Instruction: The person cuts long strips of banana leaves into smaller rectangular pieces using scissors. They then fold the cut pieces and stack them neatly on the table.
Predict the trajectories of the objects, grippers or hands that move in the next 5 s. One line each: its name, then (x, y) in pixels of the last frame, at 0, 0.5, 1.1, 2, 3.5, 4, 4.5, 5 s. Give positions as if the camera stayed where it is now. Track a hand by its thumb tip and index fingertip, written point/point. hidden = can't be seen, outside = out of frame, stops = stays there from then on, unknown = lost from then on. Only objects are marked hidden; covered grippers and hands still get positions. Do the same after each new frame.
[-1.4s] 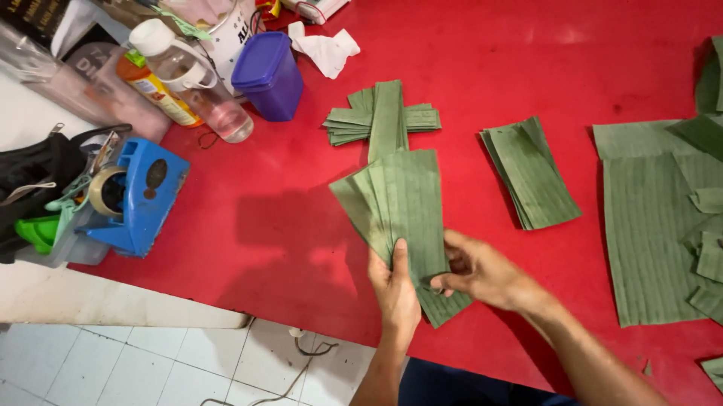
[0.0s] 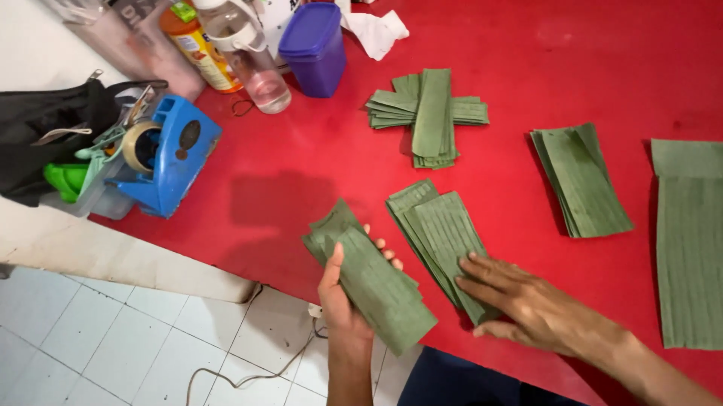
stack of cut banana leaf pieces: (371, 279) (399, 278) (371, 274) (395, 269) (370, 279) (423, 261) (548, 190) (602, 179)
stack of cut banana leaf pieces: (445, 246) (445, 246) (445, 246) (445, 246) (445, 246) (445, 246) (445, 246) (474, 246)
left hand: (342, 246)/(368, 231) (399, 252)/(412, 245) (368, 253)/(399, 249) (401, 253)/(425, 243) (379, 266)/(391, 253) (427, 250)/(434, 234) (526, 244)/(503, 207) (455, 238)/(414, 224)
right hand: (475, 334)/(459, 280) (520, 262)/(516, 248) (470, 322)/(458, 275) (446, 338)/(425, 295) (479, 305)/(466, 280) (461, 334)/(464, 315) (617, 228)/(610, 201) (547, 228)/(539, 215)

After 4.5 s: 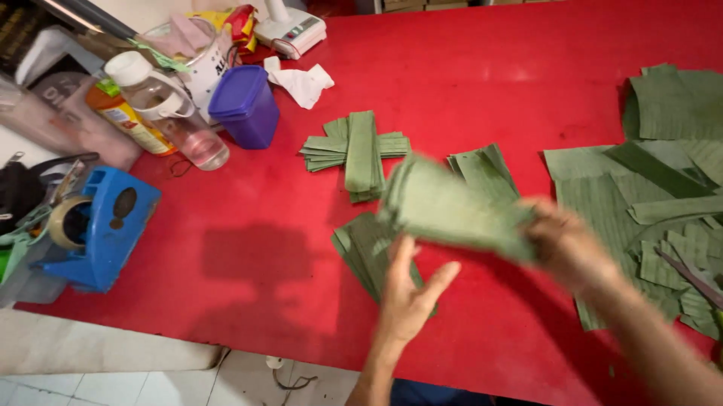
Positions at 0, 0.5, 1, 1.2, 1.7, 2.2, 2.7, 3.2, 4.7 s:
stack of cut banana leaf pieces: (458, 211) (494, 194) stops
stack of cut banana leaf pieces: (371, 257) (396, 273) (416, 268) (413, 275) (363, 272) (393, 274) (433, 292) (433, 288) (496, 189)
left hand: (445, 263)/(423, 232) (397, 265)/(357, 258) (389, 263)/(382, 252) (393, 272)/(392, 268) (350, 279)/(340, 269) (385, 278)/(372, 281) (401, 274)/(384, 255) (423, 287)/(398, 270) (462, 187)/(446, 174)
right hand: (523, 234)/(514, 211) (472, 242)/(464, 231) (433, 259)/(444, 264) (441, 255)/(440, 257) (396, 283)/(419, 275) (424, 274)/(420, 272) (474, 254)/(478, 253) (487, 248)/(496, 242) (493, 195)/(499, 183)

